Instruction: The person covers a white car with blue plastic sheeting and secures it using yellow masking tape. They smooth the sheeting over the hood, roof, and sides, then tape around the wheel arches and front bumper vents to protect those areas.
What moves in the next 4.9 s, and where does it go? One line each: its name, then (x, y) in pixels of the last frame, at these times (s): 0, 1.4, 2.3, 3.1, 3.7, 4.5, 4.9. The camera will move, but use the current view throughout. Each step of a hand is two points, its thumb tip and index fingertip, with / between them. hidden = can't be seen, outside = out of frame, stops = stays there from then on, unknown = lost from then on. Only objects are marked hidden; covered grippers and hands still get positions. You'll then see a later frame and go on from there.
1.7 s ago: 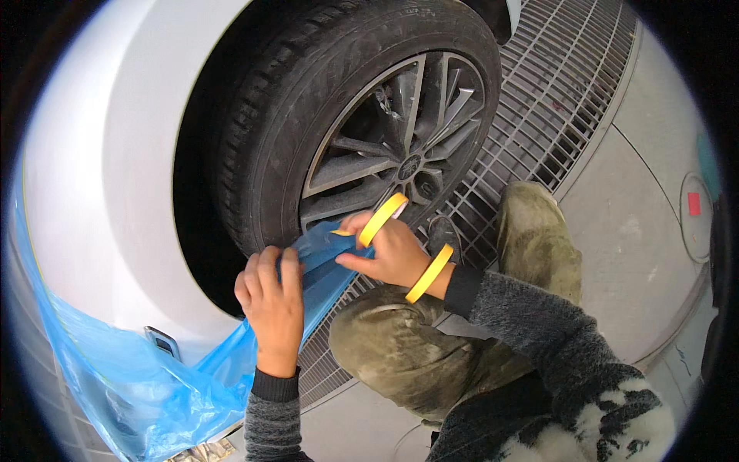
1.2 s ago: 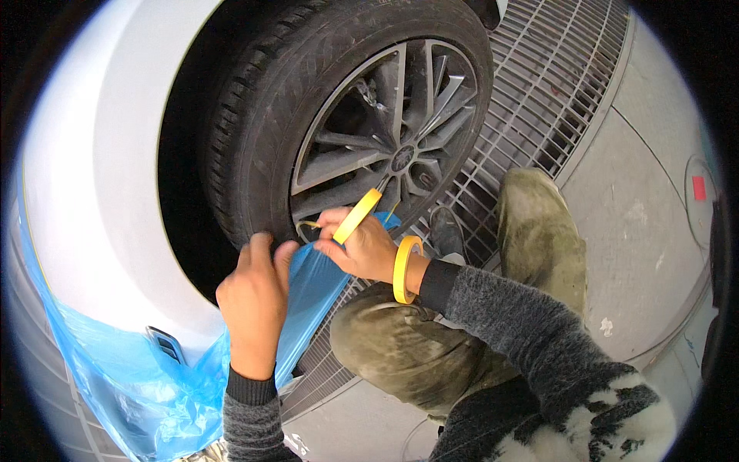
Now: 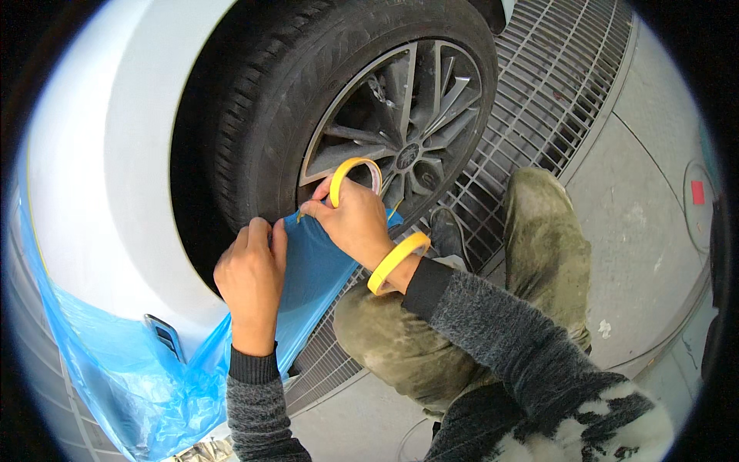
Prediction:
yellow masking tape roll: (356, 182) (373, 198) (364, 183) (430, 263) (428, 239) (412, 276) (391, 285)
blue plastic sheeting: (185, 381) (186, 377) (197, 379) (160, 382) (141, 401) (138, 376) (141, 404)
left hand: (278, 224)/(263, 240) (280, 221)/(268, 241) (335, 262)/(331, 250) (357, 253)/(339, 222) (171, 372)/(162, 379) (177, 372)/(176, 379) (197, 438)/(185, 443)
right hand: (306, 208)/(324, 198) (326, 222)/(333, 204) (318, 190)/(335, 192) (407, 282)/(403, 263) (414, 271)/(411, 265) (401, 307)/(399, 301) (380, 329)/(378, 311)

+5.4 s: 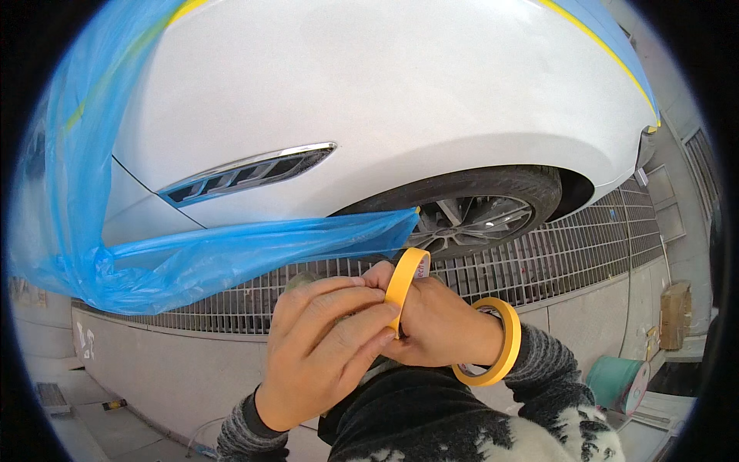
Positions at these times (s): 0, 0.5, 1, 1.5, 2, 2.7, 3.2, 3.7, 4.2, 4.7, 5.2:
yellow masking tape roll: (406, 284) (415, 253) (414, 249) (454, 234) (476, 206) (459, 207) (429, 307) (414, 297) (360, 290) (252, 205) (247, 194)
left hand: (385, 333)/(390, 308) (386, 297)/(380, 285) (392, 284)/(379, 272) (173, 206)/(166, 214) (216, 186)/(203, 185) (315, 163)/(289, 169) (307, 178)/(287, 184) (275, 253)/(271, 246) (270, 259)/(268, 263) (160, 197)/(151, 197) (157, 194)/(148, 203)
right hand: (366, 339)/(363, 294) (382, 305)/(370, 267) (384, 303)/(377, 271) (485, 208)/(495, 248) (529, 168)/(524, 221) (520, 178)/(509, 234) (457, 337)/(461, 341) (441, 339)/(447, 324) (383, 343)/(412, 315) (278, 213)/(294, 232) (274, 206)/(276, 220)

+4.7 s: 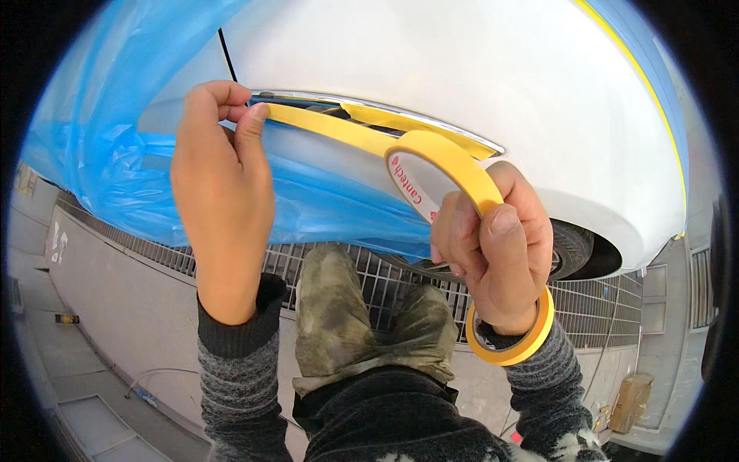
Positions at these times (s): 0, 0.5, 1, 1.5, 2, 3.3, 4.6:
yellow masking tape roll: (443, 179) (437, 164) (411, 233) (466, 315) (451, 311) (456, 212) (483, 301)
left hand: (262, 106)/(246, 101) (258, 100)/(239, 107) (350, 109)/(324, 118) (399, 232)/(394, 239) (410, 258)/(408, 262) (398, 192)/(390, 138) (408, 229)/(414, 215)
right hand: (506, 210)/(465, 225) (488, 197)/(454, 205) (454, 245)/(428, 258) (504, 352)/(472, 342) (495, 354)/(487, 338) (509, 198)/(473, 217) (510, 338)/(489, 335)

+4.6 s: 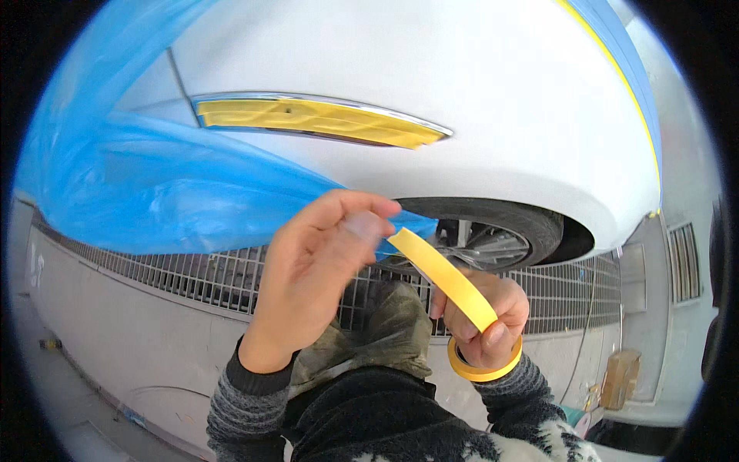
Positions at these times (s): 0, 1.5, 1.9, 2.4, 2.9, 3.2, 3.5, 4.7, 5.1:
yellow masking tape roll: (460, 295) (431, 278) (445, 267) (523, 206) (525, 208) (524, 209) (523, 219) (510, 239) (414, 246)
left hand: (375, 225)/(381, 211) (262, 114)/(241, 130) (329, 179)/(327, 187) (206, 98)/(199, 123) (191, 112)/(185, 128) (190, 132)/(202, 103) (203, 133)/(222, 103) (394, 156)/(429, 138) (388, 141)/(424, 130)
right hand: (491, 330)/(469, 328) (488, 323)/(463, 313) (496, 313)/(464, 301) (568, 204)/(560, 227) (571, 206)/(563, 226) (570, 206)/(566, 223) (570, 215)/(566, 225) (553, 246)/(525, 243) (431, 259)/(414, 257)

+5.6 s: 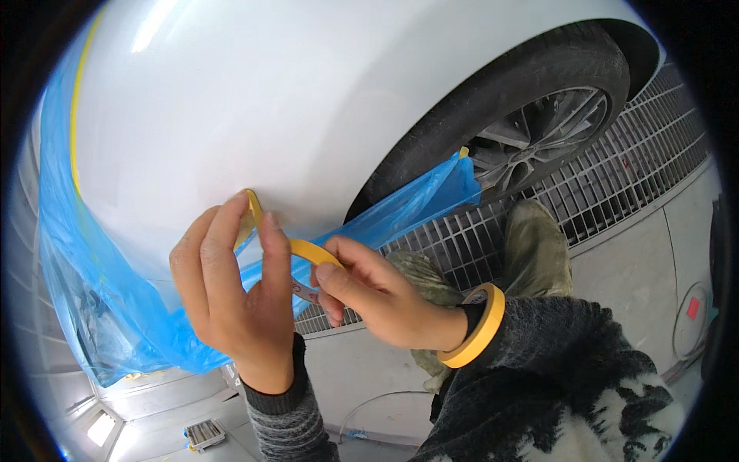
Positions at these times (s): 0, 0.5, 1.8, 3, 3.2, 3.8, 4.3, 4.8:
yellow masking tape roll: (307, 271) (306, 268) (267, 317) (262, 393) (307, 445) (345, 250) (325, 260) (301, 270)
left hand: (259, 218)/(242, 192) (225, 242)/(246, 193) (195, 241)/(244, 218) (204, 273)/(243, 252) (218, 292)/(238, 270) (250, 269)/(252, 276) (286, 275)/(287, 287) (281, 278)/(281, 283)
right hand: (321, 267)/(313, 282) (315, 263)/(306, 280) (235, 267)/(255, 310) (244, 375)/(247, 398) (290, 441)/outside (311, 296)/(290, 208) (289, 310)/(270, 218) (273, 319)/(275, 228)

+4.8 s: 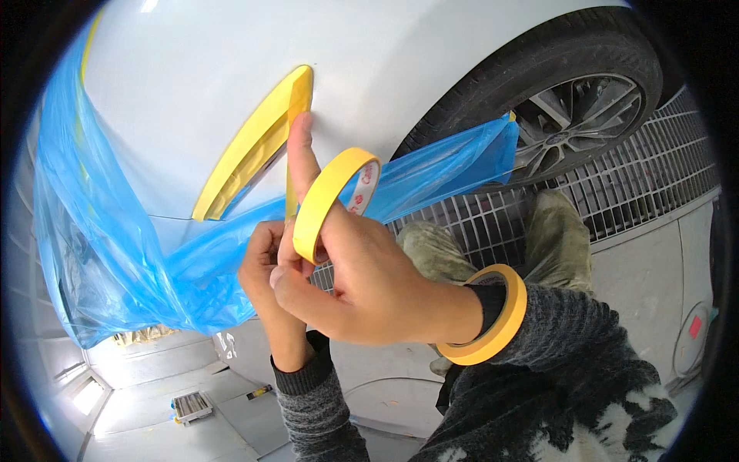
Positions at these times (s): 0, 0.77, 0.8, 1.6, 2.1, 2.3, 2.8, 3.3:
yellow masking tape roll: (336, 203) (315, 239) (314, 240) (297, 247) (298, 246) (292, 250) (280, 256) (288, 246)
left hand: (299, 227)/(297, 234) (245, 217)/(246, 233) (243, 216)/(243, 232) (240, 208)/(235, 223) (240, 204)/(234, 220) (236, 208)/(230, 225) (228, 216)/(216, 218) (230, 215)/(221, 221)
right hand: (291, 264)/(311, 149) (269, 306)/(299, 163) (270, 306)/(299, 163) (252, 306)/(271, 176) (251, 306)/(271, 181) (247, 309)/(265, 190) (242, 302)/(260, 200) (248, 285)/(253, 207)

